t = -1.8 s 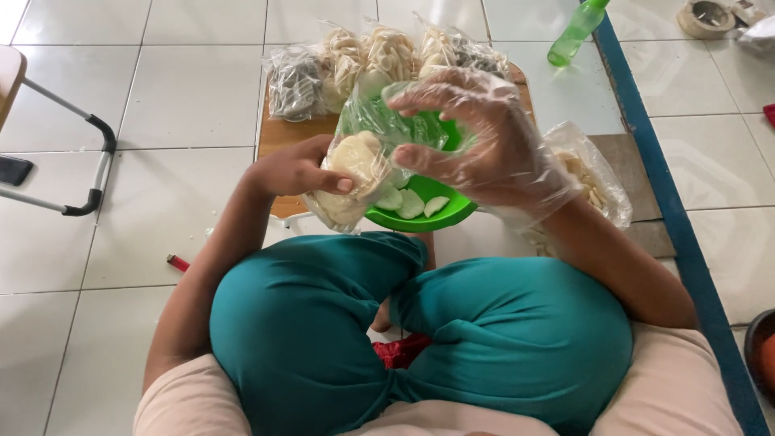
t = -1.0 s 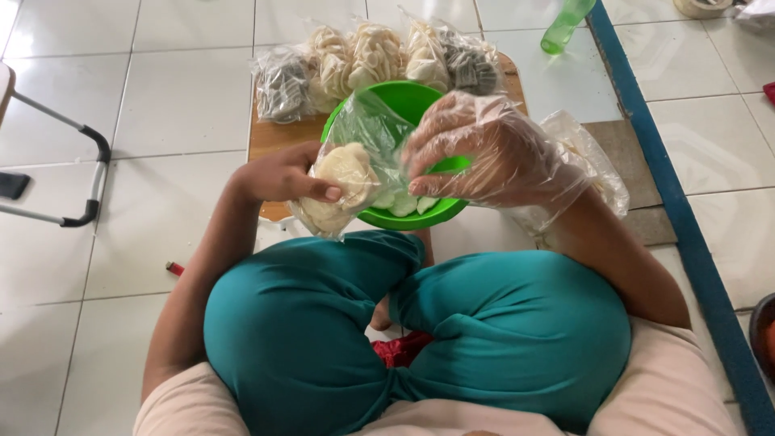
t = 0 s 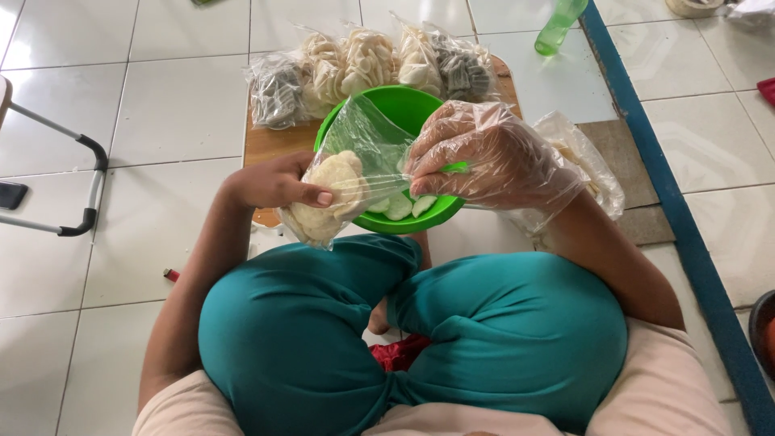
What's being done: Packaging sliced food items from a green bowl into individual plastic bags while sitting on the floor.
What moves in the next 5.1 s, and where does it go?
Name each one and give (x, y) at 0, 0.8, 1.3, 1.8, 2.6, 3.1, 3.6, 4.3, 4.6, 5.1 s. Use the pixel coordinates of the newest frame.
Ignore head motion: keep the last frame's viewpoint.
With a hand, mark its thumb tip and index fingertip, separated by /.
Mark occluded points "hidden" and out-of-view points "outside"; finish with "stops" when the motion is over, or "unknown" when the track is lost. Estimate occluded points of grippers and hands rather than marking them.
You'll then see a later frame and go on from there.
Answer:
clear plastic bag of white slices: (335, 185) (331, 179) (326, 172) (292, 122) (311, 119) (344, 73) (341, 87) (342, 93) (342, 95) (331, 95)
small stack of white slices: hidden hidden hidden (375, 206) (375, 206) (375, 206) (375, 206) (380, 202) (384, 190) (416, 81)
left hand: (324, 201)/(340, 188) (326, 191)/(340, 181) (323, 187)/(334, 183) (295, 136)/(301, 119) (316, 144)/(321, 118) (351, 62)/(343, 43) (356, 129)/(342, 73) (360, 122)/(341, 72) (359, 123)/(340, 72) (351, 111)/(323, 65)
right hand: (413, 196)/(415, 181) (406, 181)/(409, 166) (407, 144)/(397, 109) (397, 161)/(391, 145) (396, 162)/(388, 149) (392, 184)/(372, 168) (388, 194)/(398, 180) (390, 211)/(372, 191) (375, 194)/(371, 187) (431, 64)/(436, 73)

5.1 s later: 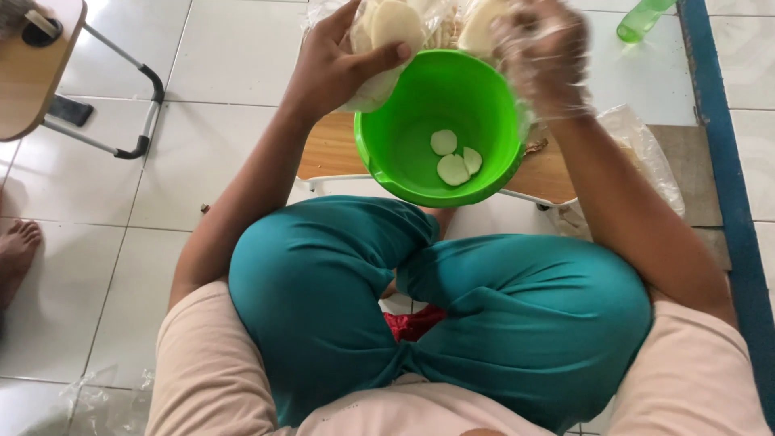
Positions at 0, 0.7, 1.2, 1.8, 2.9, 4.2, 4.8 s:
clear plastic bag of white slices: (390, 39) (408, 66) (407, 68) (402, 66) (370, 70) (290, 36) (323, 95)
small stack of white slices: (482, 27) (500, 25) (475, 27) hidden hidden hidden hidden
round white slice: hidden hidden hidden hidden (445, 127) (516, 118) (548, 116)
left hand: (408, 57)/(386, 6) (417, 102)/(395, 34) (415, 100)/(389, 39) (412, 85)/(377, 28) (383, 59)/(370, 35) (301, 49)/outside (322, 65)/(326, 56)
right hand: (500, 17)/(504, 27) (532, 7)/(553, 0) (519, 20)/(548, 15) (543, 7)/outside (445, 121)/(469, 131) (521, 133)/(508, 110) (553, 133)/(534, 113)

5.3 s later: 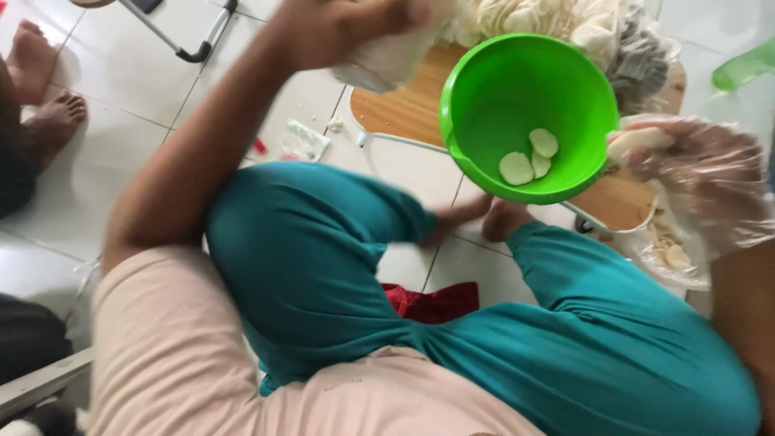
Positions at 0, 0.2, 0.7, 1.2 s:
clear plastic bag of white slices: (390, 51) (376, 31) outside (295, 30)
round white slice: (638, 143) (626, 143) (572, 121) (558, 102)
right hand: (626, 164)/(631, 127) (620, 166)/(623, 135) (560, 147)/(562, 110) (547, 124)/(552, 89)

